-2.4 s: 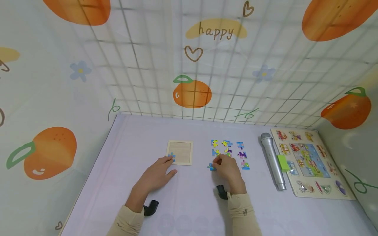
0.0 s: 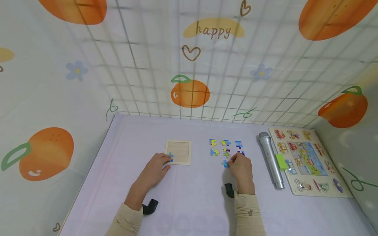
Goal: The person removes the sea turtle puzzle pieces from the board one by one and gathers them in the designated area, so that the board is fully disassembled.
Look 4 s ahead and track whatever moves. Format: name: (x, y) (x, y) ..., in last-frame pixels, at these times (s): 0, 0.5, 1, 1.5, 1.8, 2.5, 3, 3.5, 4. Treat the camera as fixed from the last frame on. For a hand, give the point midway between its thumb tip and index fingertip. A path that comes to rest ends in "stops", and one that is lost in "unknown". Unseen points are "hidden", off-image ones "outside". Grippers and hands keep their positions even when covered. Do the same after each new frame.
right hand: (229, 162) (226, 163) (226, 163) (215, 160) (198, 159) (171, 154) (169, 155) stops

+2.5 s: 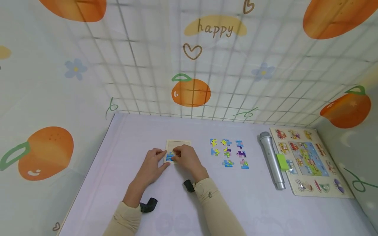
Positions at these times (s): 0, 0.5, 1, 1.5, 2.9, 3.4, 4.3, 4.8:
blue puzzle corner piece: (169, 157) (170, 156) (169, 155) (170, 156) (185, 158) (195, 160) (208, 164) (213, 165)
right hand: (172, 154) (169, 155) (167, 154) (168, 153) (184, 154) (193, 156) (206, 159) (212, 160)

